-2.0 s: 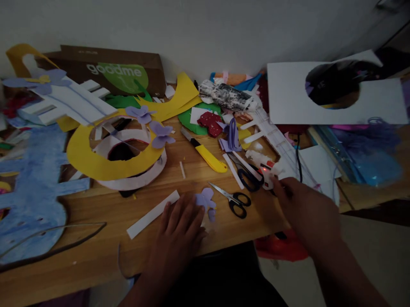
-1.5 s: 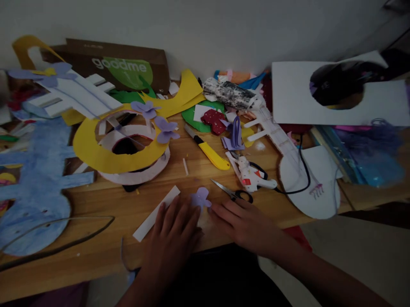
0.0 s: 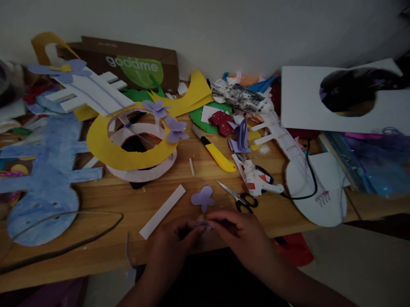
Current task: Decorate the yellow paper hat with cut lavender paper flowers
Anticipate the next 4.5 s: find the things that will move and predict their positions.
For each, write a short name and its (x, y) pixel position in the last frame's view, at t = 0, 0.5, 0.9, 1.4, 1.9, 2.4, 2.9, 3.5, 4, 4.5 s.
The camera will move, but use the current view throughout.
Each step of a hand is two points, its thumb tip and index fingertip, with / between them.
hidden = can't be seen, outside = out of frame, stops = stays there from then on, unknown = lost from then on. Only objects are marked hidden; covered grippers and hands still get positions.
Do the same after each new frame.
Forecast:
small lavender paper flower: (204, 225) (204, 213) (204, 224) (207, 234) (210, 227) (207, 205) (202, 201) stops
small lavender paper petal cutout: (199, 224) (171, 213) (150, 204) stops
right hand: (210, 223)/(204, 220) (209, 212)/(201, 204) (209, 219)/(204, 218) (217, 239)/(205, 232) (217, 230)/(204, 223) (212, 201)/(212, 202) (206, 195)/(207, 195) (206, 196)/(206, 198) (206, 196)/(206, 197) (210, 199)/(205, 195)

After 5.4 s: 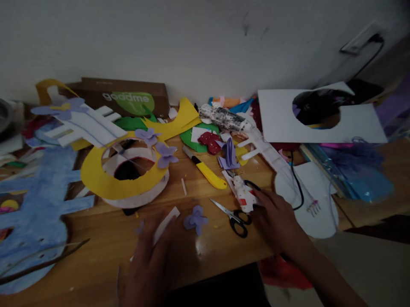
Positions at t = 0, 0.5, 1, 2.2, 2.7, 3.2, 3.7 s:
white hot glue gun: (245, 194) (255, 193) (232, 188) (246, 188) (250, 186) stops
yellow paper hat: (124, 169) (126, 165) (160, 165) (192, 162) stops
left hand: (162, 240)/(170, 217) (101, 188)/(98, 193) (150, 191)/(140, 191) (188, 188)/(177, 189) stops
right hand: (260, 207)/(255, 189) (264, 203)/(250, 184) (230, 195)/(222, 180) (241, 196)/(240, 192) (248, 194)/(240, 193) (251, 195)/(248, 201) (252, 194)/(243, 190)

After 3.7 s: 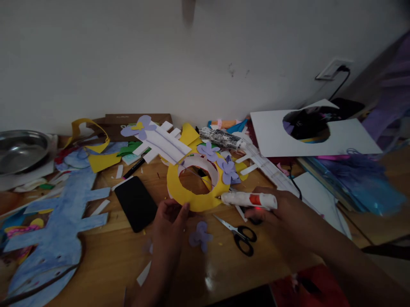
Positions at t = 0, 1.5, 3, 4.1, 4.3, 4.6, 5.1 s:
white hot glue gun: (250, 200) (258, 213) stops
yellow paper hat: (195, 179) (141, 186) stops
large lavender paper flower: (200, 236) (200, 236) (176, 245) (149, 207) stops
small lavender paper flower: (202, 237) (202, 237) (177, 246) (149, 206) stops
left hand: (190, 202)/(181, 203) (115, 234)/(109, 237) (158, 258)/(157, 244) (128, 209)/(123, 204) (124, 209)/(123, 203) (122, 217)/(127, 203) (130, 232)/(130, 207)
right hand: (249, 207)/(241, 204) (257, 243)/(251, 233) (182, 227)/(185, 229) (157, 197)/(156, 192) (155, 195)/(152, 191) (155, 198)/(151, 193) (160, 200)/(148, 189)

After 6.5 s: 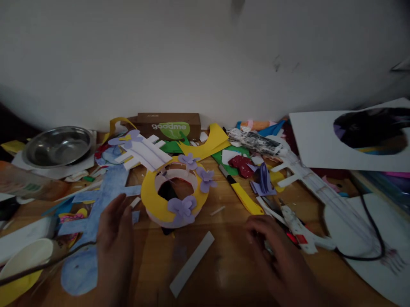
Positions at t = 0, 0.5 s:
yellow paper hat: (174, 188) (178, 180)
large lavender paper flower: (181, 209) (187, 215)
left hand: (131, 205)/(126, 194) (161, 196)/(155, 193)
right hand: (251, 239)/(243, 233) (254, 247)/(243, 245)

